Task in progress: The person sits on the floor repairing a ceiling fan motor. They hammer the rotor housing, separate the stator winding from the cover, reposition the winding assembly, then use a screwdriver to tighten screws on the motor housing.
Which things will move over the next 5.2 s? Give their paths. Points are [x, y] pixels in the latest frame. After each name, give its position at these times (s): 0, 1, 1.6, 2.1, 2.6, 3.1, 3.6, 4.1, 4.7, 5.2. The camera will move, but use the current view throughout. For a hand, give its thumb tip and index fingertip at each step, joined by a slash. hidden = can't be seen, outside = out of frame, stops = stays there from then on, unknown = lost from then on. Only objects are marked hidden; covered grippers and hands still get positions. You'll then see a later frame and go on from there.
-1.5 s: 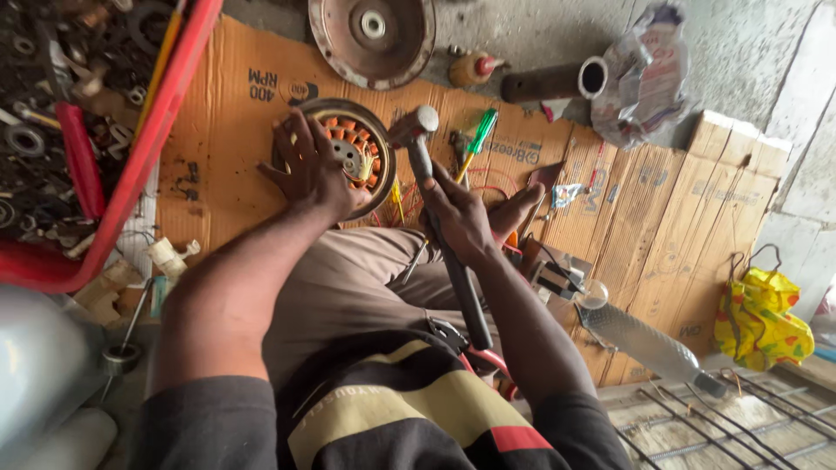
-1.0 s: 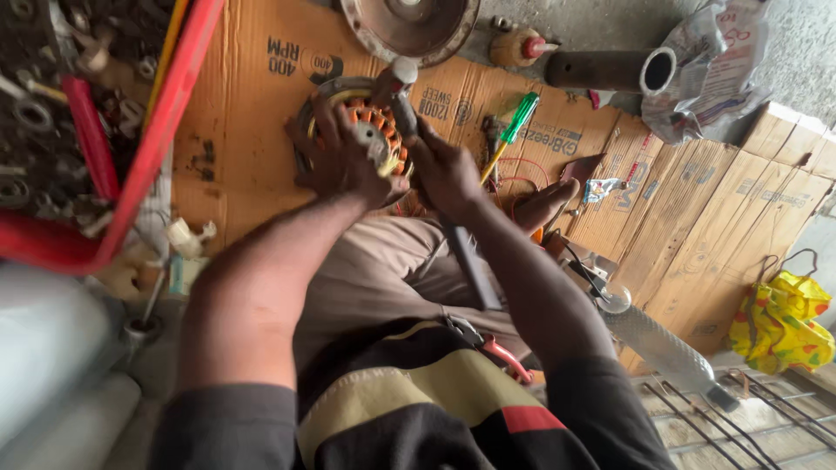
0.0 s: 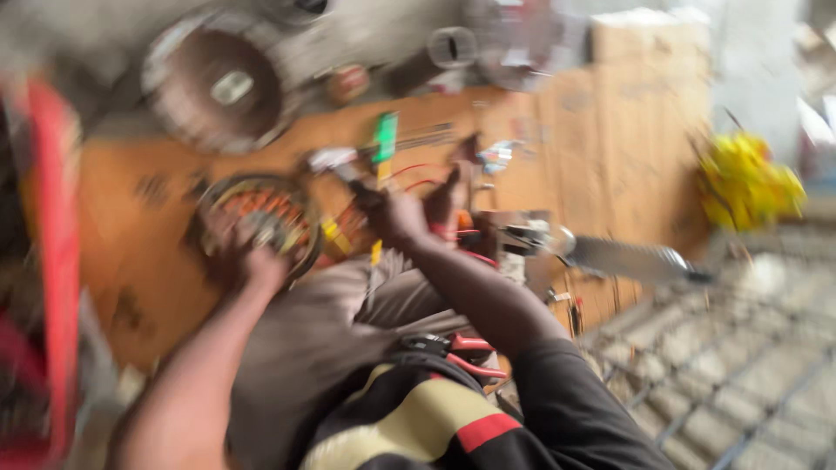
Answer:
steel hammer with dark handle: [392, 215] [379, 217] [379, 217] [377, 207] [410, 227] [391, 248] [394, 295] [411, 302] [403, 274] [389, 271]
copper-wound stator in round motor housing: [259, 227] [263, 226] [265, 226] [260, 224] [255, 222] [246, 228] [229, 214] [227, 211] [216, 228] [219, 225]
metal rotor ring: [259, 227] [263, 227] [266, 227] [263, 223] [257, 221] [249, 226] [232, 211] [230, 208] [220, 227] [223, 223]
left hand: [306, 235]/[272, 214] [222, 218]/[208, 218] [229, 235]/[195, 225] [302, 230]/[206, 214] [239, 201]/[213, 199] [233, 205]/[181, 199] [226, 193]/[156, 199] [220, 186]/[162, 198] [243, 217]/[191, 181] [220, 208]/[170, 186]
right hand: [356, 196]/[360, 196] [298, 201]/[303, 200] [304, 200]/[321, 189] [342, 189]/[354, 166] [380, 203]/[379, 174] [367, 240]/[359, 218] [351, 272]/[342, 238] [355, 272]/[349, 248] [364, 244]/[361, 216] [348, 240]/[347, 212]

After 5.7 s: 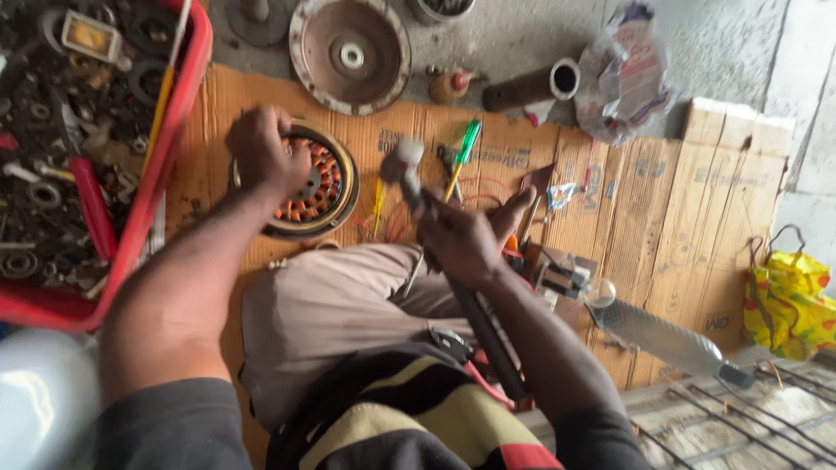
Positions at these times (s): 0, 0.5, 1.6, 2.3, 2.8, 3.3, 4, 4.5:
steel hammer with dark handle: [453, 268] [460, 259] hidden [372, 188] stops
metal rotor ring: [295, 176] [315, 175] [338, 128] [312, 171] [315, 183] stops
left hand: [296, 125]/[287, 115] [262, 156]/[260, 151] [283, 156]/[272, 141] [274, 182]/[274, 194] [281, 196]/[277, 209] [288, 202]/[270, 219] [286, 205]/[274, 207] [284, 205]/[271, 209]
right hand: [417, 209]/[419, 194] [436, 205]/[447, 170] [390, 161]/[391, 145] [361, 174]/[357, 159] [359, 180]/[354, 169] [356, 188]/[359, 168] [361, 185]/[360, 171] [360, 188]/[366, 182]

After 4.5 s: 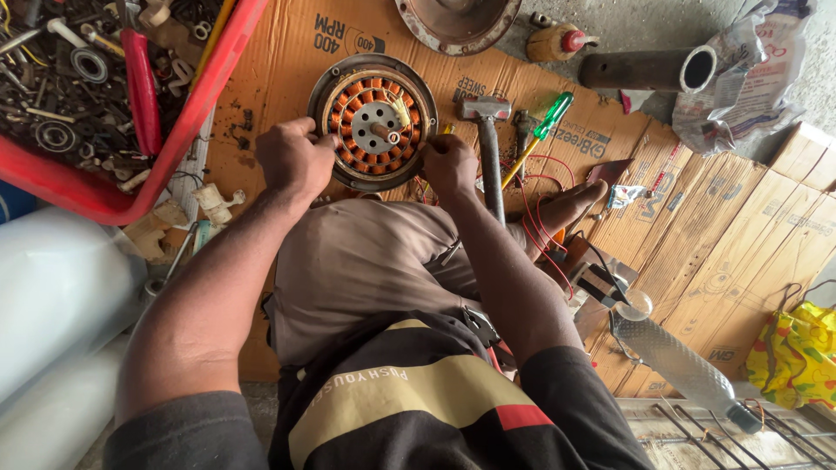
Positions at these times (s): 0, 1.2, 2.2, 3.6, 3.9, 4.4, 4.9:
steel hammer with dark handle: [491, 170] [491, 170] [518, 197] [505, 126] [537, 179] [480, 66] [499, 118]
copper-wound stator in round motor housing: [374, 125] [374, 126] [375, 112] [380, 114] [385, 116] [381, 108] [383, 120]
left hand: [335, 137]/[320, 139] [329, 146]/[314, 124] [412, 157]/[331, 65] [398, 159]/[372, 62] [393, 171]/[348, 59] [425, 171]/[357, 73] [394, 174]/[392, 76]
right hand: [418, 139]/[424, 133] [417, 150]/[428, 137] [488, 164]/[493, 150] [433, 111]/[434, 96] [466, 132]/[473, 108] [446, 95]/[442, 79] [436, 118]/[439, 96]

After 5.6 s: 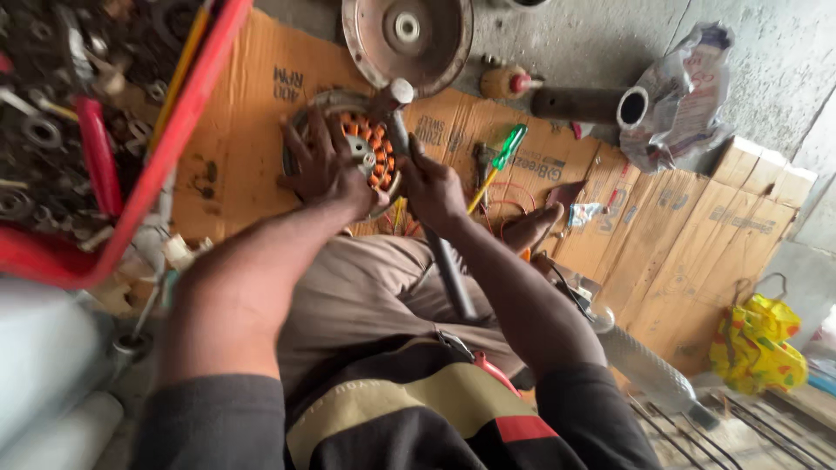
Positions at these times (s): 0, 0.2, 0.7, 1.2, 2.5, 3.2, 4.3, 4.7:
steel hammer with dark handle: [426, 202] [461, 149] [470, 241] [467, 257] [469, 200] [475, 232] [452, 212] [452, 212]
left hand: [385, 200]/[326, 108] [388, 201]/[331, 113] [383, 196]/[320, 113] [372, 194]/[325, 104] [373, 195]/[312, 120] [361, 198]/[307, 123] [319, 175]/[311, 147] [315, 150]/[308, 142]
right hand: [416, 146]/[416, 130] [444, 136]/[445, 112] [456, 175]/[452, 151] [445, 189]/[447, 166] [456, 162]/[468, 129] [445, 182]/[462, 151] [389, 165]/[407, 178] [386, 170]/[399, 172]

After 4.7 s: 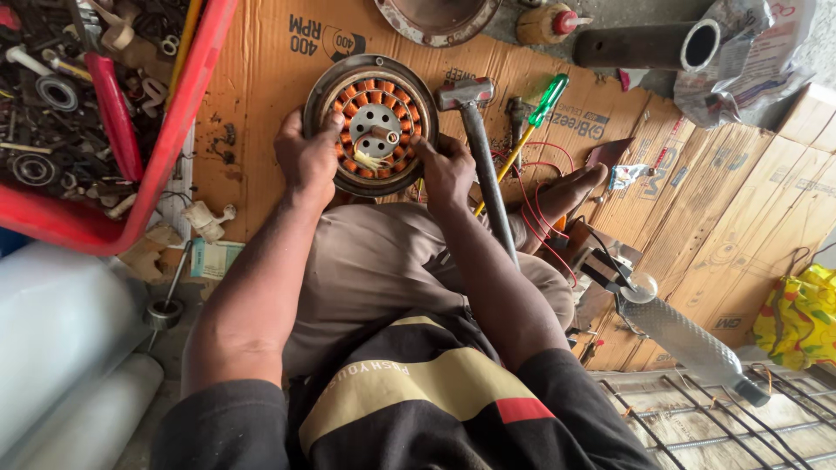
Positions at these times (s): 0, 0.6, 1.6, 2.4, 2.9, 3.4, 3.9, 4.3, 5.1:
copper-wound stator in round motor housing: [372, 128] [373, 126] [375, 123] [375, 122] [375, 121] [378, 126] [395, 122] [390, 95] hidden
metal rotor ring: [372, 128] [373, 126] [375, 123] [375, 122] [375, 121] [378, 126] [395, 122] [390, 95] hidden
round maroon motor cover: [436, 10] [436, 10] [436, 10] [436, 10] [436, 10] [436, 10] outside outside [384, 88]
left hand: [338, 108]/[330, 100] [347, 131]/[333, 99] [347, 127]/[335, 95] [339, 94]/[320, 108] [337, 103]/[320, 103] [337, 117]/[341, 121] [349, 125]/[349, 132] [351, 115]/[351, 114] [323, 108]/[315, 89]
right hand: [413, 129]/[426, 133] [418, 113]/[434, 131] [420, 108]/[433, 124] [412, 131]/[421, 123] [421, 113]/[427, 125] [441, 76]/[449, 57] outside outside [462, 103]/[457, 94]

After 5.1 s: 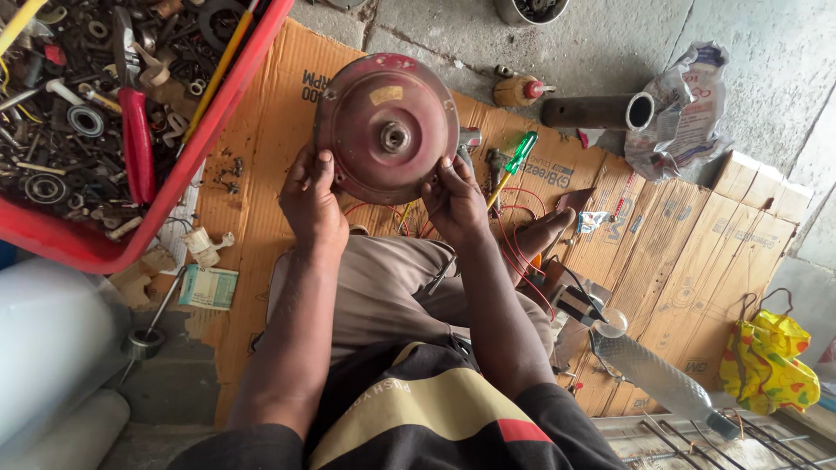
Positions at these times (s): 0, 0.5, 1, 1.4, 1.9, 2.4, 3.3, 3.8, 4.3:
steel hammer with dark handle: [470, 144] [470, 144] [470, 144] [470, 144] [477, 201] [479, 219] [473, 208] [509, 213] [528, 78]
round maroon motor cover: [387, 129] [382, 139] [380, 136] [379, 137] [371, 140] [377, 89] [400, 48] [408, 46] [408, 44]
left hand: [323, 151]/[316, 135] [326, 157]/[320, 142] [329, 142]/[331, 125] [334, 110]/[322, 88] [406, 163]/[333, 82] [404, 76]/[338, 31] [422, 107]/[400, 1] [433, 104]/outside [437, 101]/outside
right hand: [446, 152]/[442, 144] [437, 154]/[431, 143] [422, 167]/[419, 160] [409, 174]/[404, 182] [452, 180]/[467, 172] [443, 225]/[455, 200] [428, 232]/[447, 208] [463, 227]/[463, 206] [475, 117]/[482, 93]

